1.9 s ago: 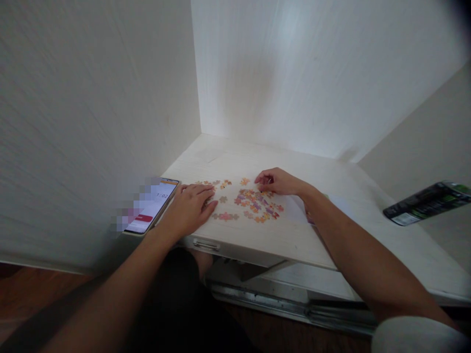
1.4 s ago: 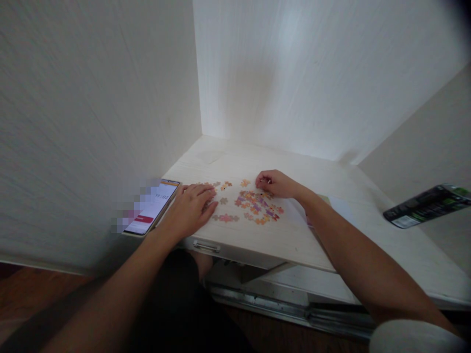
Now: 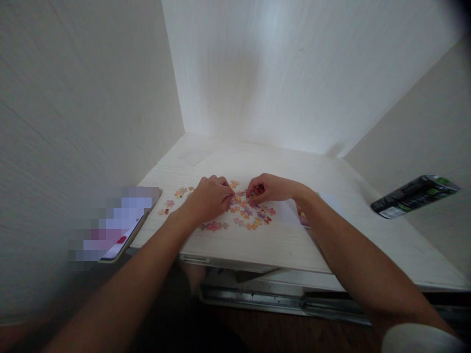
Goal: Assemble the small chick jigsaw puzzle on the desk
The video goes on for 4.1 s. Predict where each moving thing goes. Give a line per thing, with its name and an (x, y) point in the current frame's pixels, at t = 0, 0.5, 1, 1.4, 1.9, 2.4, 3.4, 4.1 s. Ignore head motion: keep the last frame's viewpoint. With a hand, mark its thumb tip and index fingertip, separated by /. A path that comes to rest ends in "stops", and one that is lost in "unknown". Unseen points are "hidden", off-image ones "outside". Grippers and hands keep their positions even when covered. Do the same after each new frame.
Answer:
pinkish jigsaw piece: hidden hidden hidden hidden hidden (253, 193) (247, 172) (241, 175)
left hand: (231, 197)/(233, 198) (225, 192)/(222, 195) (241, 201)/(243, 200) (231, 193)/(235, 190) (225, 196)/(226, 199) (222, 200)/(224, 204) (171, 191)/(181, 189) (186, 192)/(193, 190)
right hand: (251, 205)/(249, 201) (256, 207)/(259, 206) (259, 207)/(255, 203) (268, 207)/(266, 205) (253, 192)/(264, 194) (253, 199)/(262, 200) (250, 171)/(246, 171) (246, 178)/(241, 175)

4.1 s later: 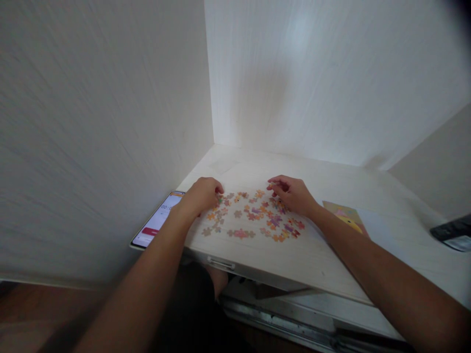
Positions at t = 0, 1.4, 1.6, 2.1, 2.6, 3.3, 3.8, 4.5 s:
pale patterned jigsaw piece: hidden hidden (207, 204) (198, 193) (202, 205) hidden hidden hidden
left hand: (216, 197)/(222, 195) (194, 215)/(207, 209) (197, 216)/(210, 209) (192, 202)/(201, 198) (195, 217)/(203, 207) (215, 203)/(219, 205) (222, 213)/(225, 212) (232, 209)/(234, 213)

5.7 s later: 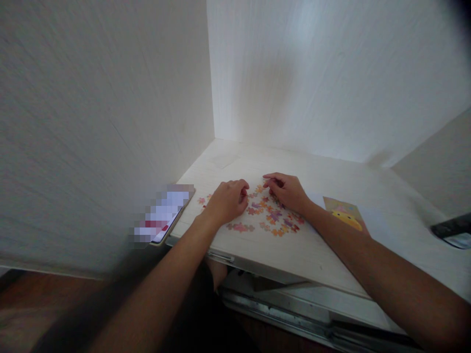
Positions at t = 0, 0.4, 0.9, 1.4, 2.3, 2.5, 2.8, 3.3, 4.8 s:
pinkish jigsaw piece: (264, 180) (264, 180) (264, 181) (264, 181) (266, 179) (269, 176) (276, 172) (279, 172) (273, 175)
left hand: (245, 198)/(249, 191) (243, 199)/(249, 196) (248, 197)/(246, 197) (247, 192)/(245, 193) (241, 190)/(237, 192) (242, 191)/(237, 192) (237, 191)/(237, 193) (233, 189)/(235, 189) (181, 187)/(192, 182)
right hand: (269, 182)/(263, 179) (269, 183)/(263, 179) (269, 183)/(263, 179) (268, 183)/(262, 179) (269, 182)/(265, 178) (272, 178)/(269, 174) (279, 174)/(276, 170) (281, 171)/(279, 170) (278, 174)/(272, 173)

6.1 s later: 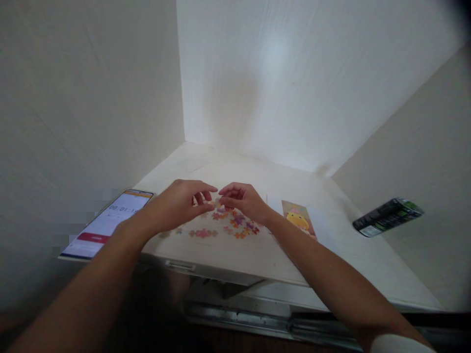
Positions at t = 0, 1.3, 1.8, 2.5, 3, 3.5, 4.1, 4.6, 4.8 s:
pinkish jigsaw piece: (219, 197) (236, 184) (239, 182) (233, 186) (233, 185) (241, 187) (239, 189) stops
right hand: (220, 202)/(221, 196) (241, 185)/(237, 182) (242, 182)/(237, 180) (238, 187)/(233, 186) (236, 187)/(235, 187) (243, 187)/(241, 188) (247, 198)/(249, 199) (243, 220)/(240, 217) (239, 194)/(237, 196)

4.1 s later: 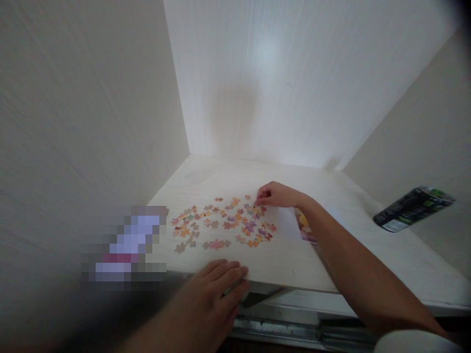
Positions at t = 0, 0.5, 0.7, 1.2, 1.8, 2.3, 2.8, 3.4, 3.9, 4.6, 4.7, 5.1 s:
yellow-orange jigsaw piece: hidden hidden hidden hidden hidden (235, 210) (237, 209) (225, 232) (223, 237) (225, 241) stops
left hand: (234, 304)/(253, 289) (237, 312)/(252, 297) (246, 316)/(254, 306) (251, 312)/(252, 304) (205, 267)/(219, 256) (207, 277)/(224, 252) (209, 273)/(224, 253) (233, 294)/(233, 256) (235, 293)/(233, 254) stops
right hand: (256, 203)/(258, 205) (254, 227)/(251, 224) (248, 201)/(246, 203) (243, 204)/(233, 202) (243, 208)/(235, 206) (242, 210)/(234, 210) (240, 208)/(237, 209) (227, 236)/(226, 235) (227, 237)/(227, 241) (227, 242)/(230, 243) stops

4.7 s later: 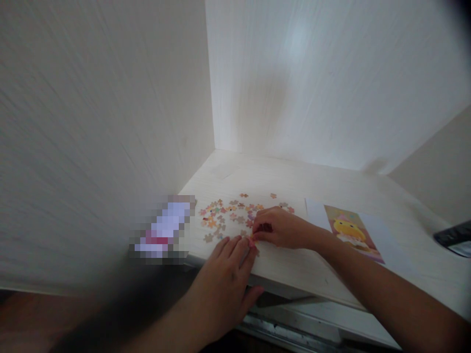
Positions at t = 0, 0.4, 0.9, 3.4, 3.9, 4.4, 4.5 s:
yellow-orange jigsaw piece: (251, 237) (251, 238) (248, 241) (241, 253) stops
left hand: (261, 290)/(259, 251) (261, 287)/(258, 252) (251, 266)/(251, 249) unknown
right hand: (254, 237)/(256, 239) (253, 238)/(257, 240) (261, 219)/(258, 220) (275, 190)/(275, 194) (295, 250)/(289, 238) (297, 237)/(288, 228) (294, 240)/(288, 233)

